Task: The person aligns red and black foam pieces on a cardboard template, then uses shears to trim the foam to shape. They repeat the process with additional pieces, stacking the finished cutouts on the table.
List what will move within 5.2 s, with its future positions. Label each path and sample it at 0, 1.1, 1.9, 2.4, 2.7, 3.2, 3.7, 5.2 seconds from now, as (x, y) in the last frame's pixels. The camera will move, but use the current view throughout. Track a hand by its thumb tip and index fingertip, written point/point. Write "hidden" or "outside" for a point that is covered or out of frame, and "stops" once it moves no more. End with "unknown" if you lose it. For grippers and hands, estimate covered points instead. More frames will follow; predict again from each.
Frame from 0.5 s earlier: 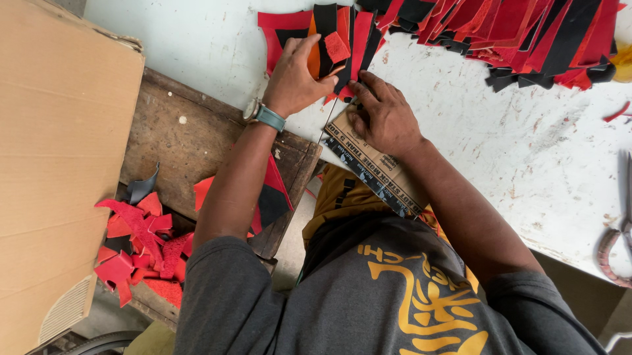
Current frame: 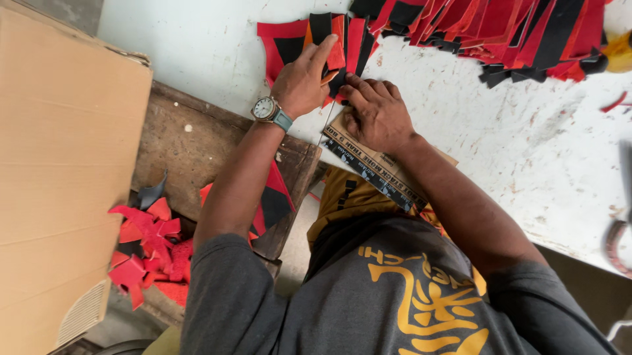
red, black and orange foam panel with triangular patches: (301, 49) (447, 72) outside outside outside (422, 36) (420, 99) (420, 99)
red foam panel with black band and orange tip: (338, 47) (487, 99) (394, 71) (334, 41) (331, 52) (568, 109) (567, 155) (559, 133)
left hand: (328, 76)/(329, 37) (441, 131)/(461, 118) (311, 57)/(283, 9) (298, 16)/outside outside (369, 92)/(373, 83) (555, 178)/(550, 153) (502, 150)/(537, 119)
right hand: (350, 115)/(347, 87) (493, 105)/(468, 86) (385, 61)/(387, 35) (321, 21)/(322, 10) (320, 34)/(317, 23) (620, 78)/(562, 71) outside/(585, 119) (561, 167)/(555, 132)

